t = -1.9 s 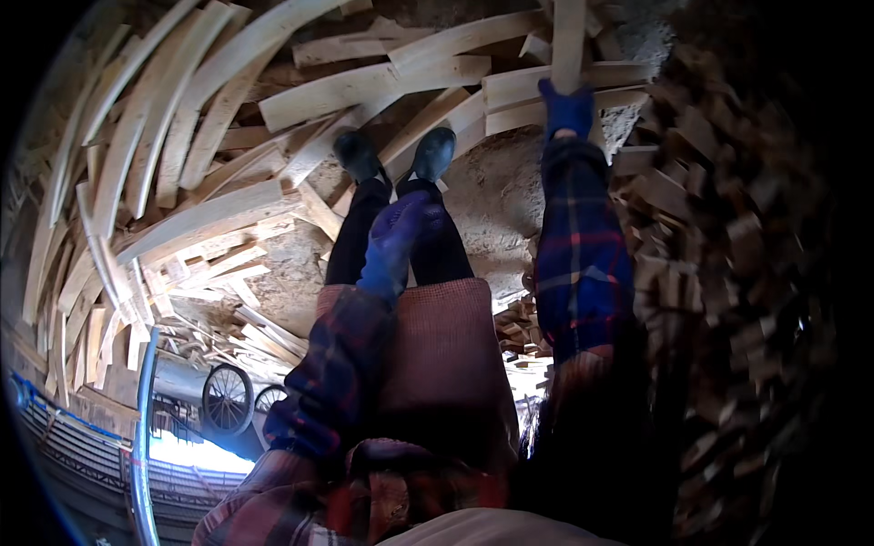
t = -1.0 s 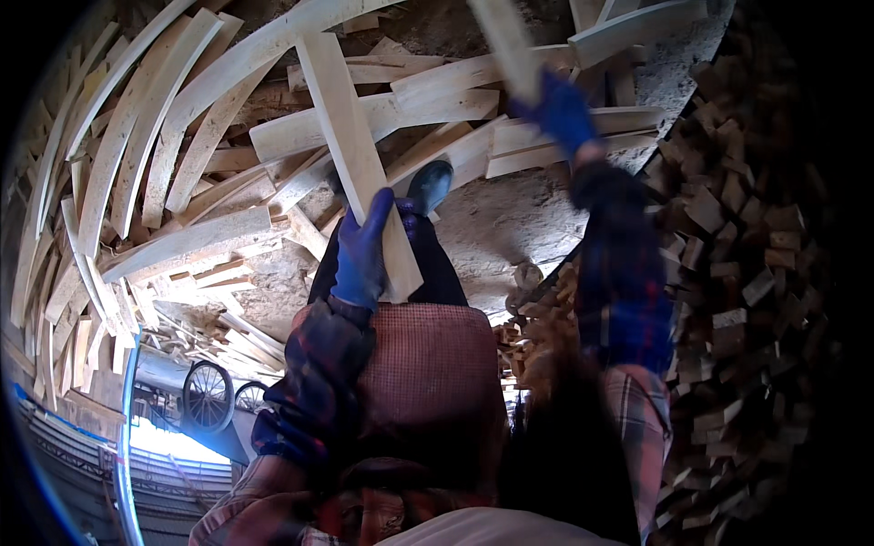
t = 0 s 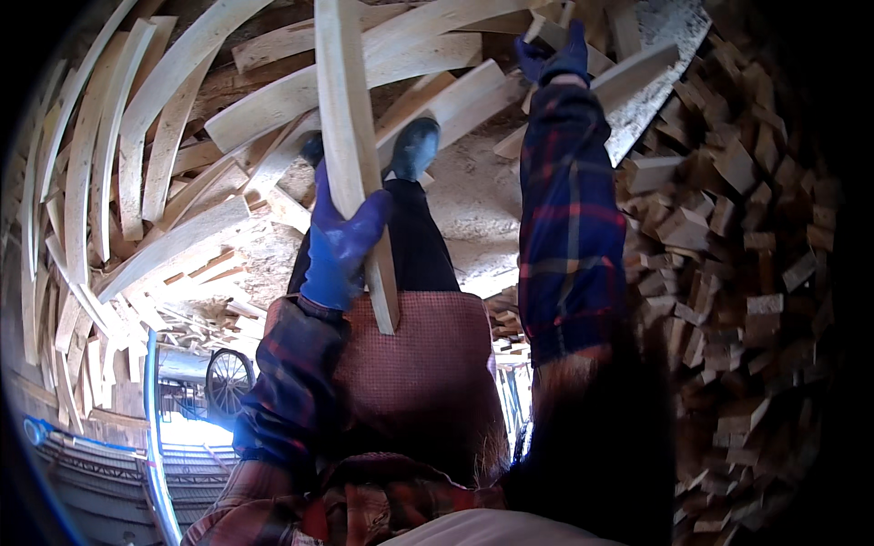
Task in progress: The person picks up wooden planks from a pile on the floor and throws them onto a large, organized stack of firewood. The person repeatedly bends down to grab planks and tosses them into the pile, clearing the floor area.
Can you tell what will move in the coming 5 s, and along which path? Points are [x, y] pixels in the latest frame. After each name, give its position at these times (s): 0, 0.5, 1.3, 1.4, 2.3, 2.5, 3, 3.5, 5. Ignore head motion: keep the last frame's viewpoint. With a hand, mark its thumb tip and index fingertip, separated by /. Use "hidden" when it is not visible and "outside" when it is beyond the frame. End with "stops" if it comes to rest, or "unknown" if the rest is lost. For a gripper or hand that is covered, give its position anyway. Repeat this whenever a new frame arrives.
bundle of pale wooden planks: [354, 153] [362, 159] [286, 167] [280, 175] [297, 161] [280, 158] [272, 144] [275, 131] [263, 133]
wide curved wooden plank: [437, 19] [448, 16] [460, 12] [457, 10] [362, 159] [276, 176] [279, 154] [300, 131] [279, 127]
left hand: [387, 198]/[355, 156] [367, 188]/[364, 163] [312, 217]/[286, 163] [301, 218]/[279, 173] [323, 215]/[312, 180] [308, 196]/[318, 174] [275, 199]/[323, 173] [285, 164]/[326, 158] [270, 162]/[307, 157]
right hand: [577, 25]/[549, 27] [396, 253]/[442, 195] outside [459, 19]/[471, 15] [378, 196]/[412, 144] [310, 219]/[330, 144] outside [535, 17]/[591, 34] outside

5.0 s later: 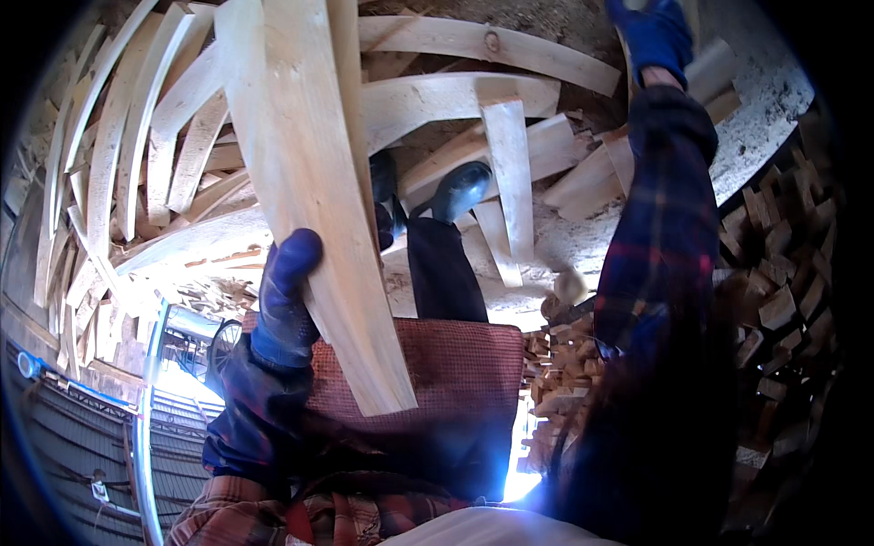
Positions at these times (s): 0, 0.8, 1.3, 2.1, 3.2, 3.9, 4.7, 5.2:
bundle of pale wooden planks: [303, 184] [346, 336] [329, 528] outside outside hidden hidden hidden
wide curved wooden plank: [321, 198] [351, 335] [317, 524] hidden hidden hidden hidden hidden
bundle of short curved planks: hidden hidden hidden hidden hidden [159, 289] [159, 289] [192, 282]
left hand: [306, 238]/[351, 211] [305, 353]/[365, 299] [320, 531]/[327, 491] outside/[270, 541] outside [264, 459]/[256, 439] [251, 311]/[237, 292] [161, 247]/[156, 233]
right hand: [609, 6]/outside [727, 296]/[806, 239] [351, 535]/outside outside unknown

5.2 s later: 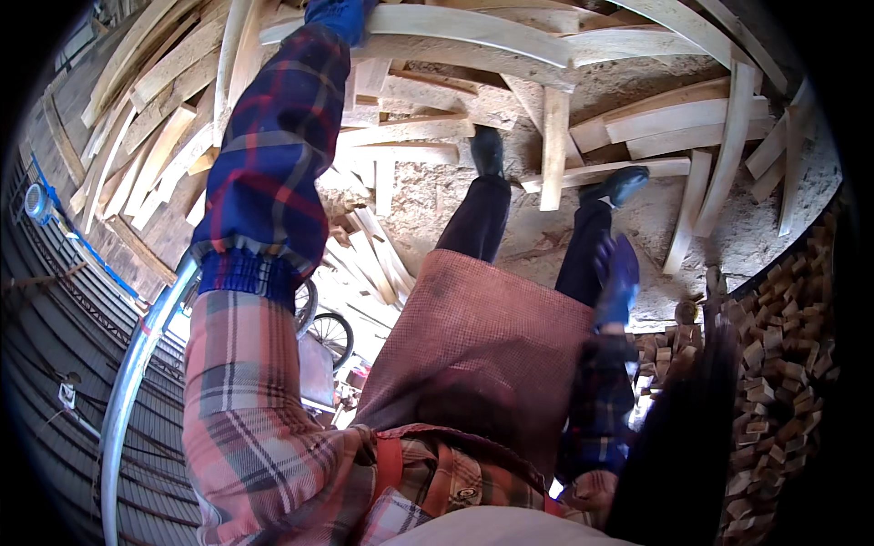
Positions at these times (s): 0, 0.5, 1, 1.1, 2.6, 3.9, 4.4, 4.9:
bundle of short curved planks: [437, 27] [380, 27] [463, 142] [430, 178] [460, 293] [443, 257] [446, 305] [466, 312]
curved yellowish wooden plank: hidden hidden hidden hidden [591, 167] [583, 164] [540, 304] [470, 313]
left hand: [341, 22]/[344, 5] [327, 61]/[330, 27] [436, 205]/[411, 153] [425, 207]/[423, 177] [445, 303]/[449, 311] [423, 292]/[425, 263] [433, 310]/[440, 298] [455, 283]/[462, 288]
right hand: [615, 242]/[613, 229] [453, 205]/[455, 195] [477, 139]/[453, 128] [489, 153]/[467, 142] [524, 221]/[554, 214] [544, 163]/[564, 174] [544, 313]/[524, 293] [449, 304]/[454, 275]

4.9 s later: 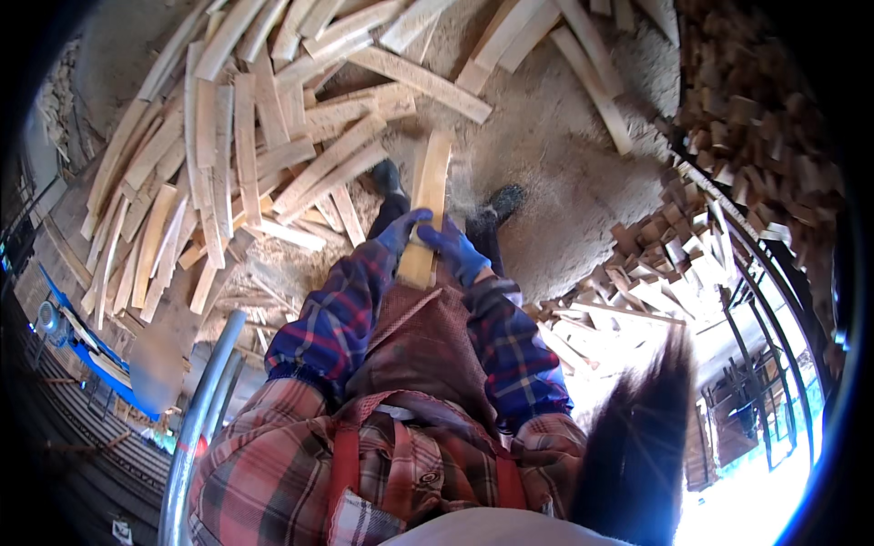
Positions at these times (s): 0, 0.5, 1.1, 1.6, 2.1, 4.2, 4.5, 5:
bundle of short curved planks: [427, 207] [319, 158] hidden hidden hidden hidden hidden hidden
curved yellowish wooden plank: [429, 202] [282, 161] hidden hidden hidden hidden hidden hidden
bundle of long curved planks: hidden hidden hidden hidden hidden [543, 26] [510, 13] [415, 33]
left hand: [423, 214]/[436, 225] [324, 223]/[354, 194] [313, 65]/[345, 76] [288, 217]/[312, 198] [400, 139]/[410, 145] outside outside/[436, 5] [437, 69]/[421, 73]
right hand: [423, 230]/[422, 214] [340, 157]/[325, 163] unknown

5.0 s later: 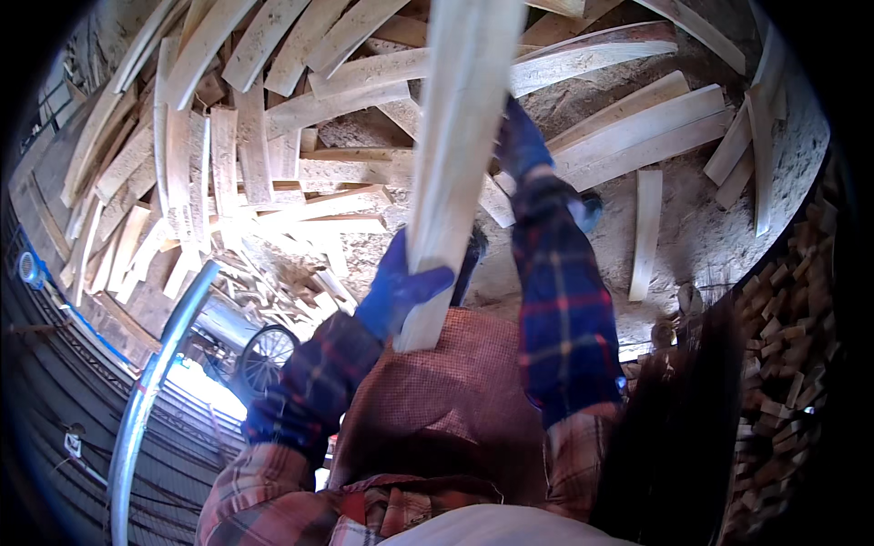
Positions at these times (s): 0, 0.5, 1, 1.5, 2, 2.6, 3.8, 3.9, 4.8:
bundle of long curved planks: [453, 164] [416, 272] [461, 303] [435, 238] [426, 220] [368, 262] [492, 280] [498, 277] [521, 273]
curved whitish wooden plank: [580, 57] [580, 57] [660, 146] [436, 236] [427, 221] [377, 256] hidden hidden hidden
short flat wooden plank: [646, 235] [646, 235] [646, 235] [646, 235] [646, 235] [646, 235] [646, 235] [646, 235] [524, 240]
left hand: [452, 271]/[436, 233] [432, 378]/[425, 348] [470, 389]/[463, 361] [463, 289]/[443, 257] [445, 261]/[422, 234] [413, 328]/[399, 300] [495, 338]/[481, 310] [490, 337]/[482, 310] [513, 320]/[512, 282]
right hand: [507, 97]/[496, 97] [507, 113]/[506, 112] [611, 183]/[636, 163] [542, 214]/[544, 217] [499, 178]/[527, 184] [502, 167]/[543, 124] [562, 281]/[572, 264] [605, 242]/[636, 235] [525, 251]/[543, 219]

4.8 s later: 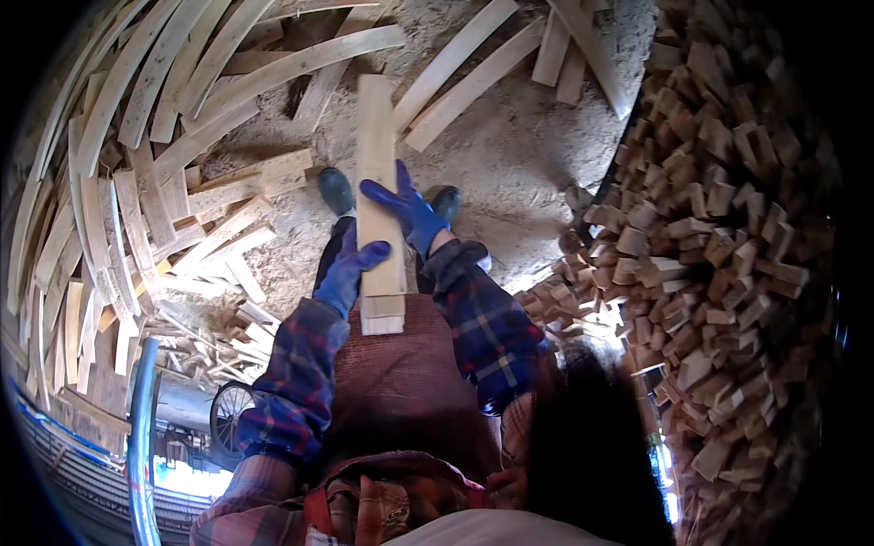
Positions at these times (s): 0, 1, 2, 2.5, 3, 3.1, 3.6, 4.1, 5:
bundle of long curved planks: [380, 207] [390, 159] [388, 175] [358, 211] [290, 259] [271, 300] hidden hidden hidden
short flat wooden plank: [378, 184] [420, 104] [391, 137] [348, 208] hidden hidden hidden hidden hidden
bunch of narrow wooden planks: [576, 44] [573, 46] [549, 77] [377, 160] [290, 252] [276, 286] hidden hidden hidden
left hand: [380, 244]/[377, 219] [397, 210]/[392, 208] [397, 214]/[381, 194] [348, 202]/[343, 201] [288, 325]/[312, 300] [259, 326]/[284, 300] unknown
right hand: [371, 185]/[391, 164] [565, 18]/[599, 21] [554, 76]/[546, 71] [380, 175]/[379, 191] [299, 299]/[302, 294] [282, 272]/[279, 276] unknown

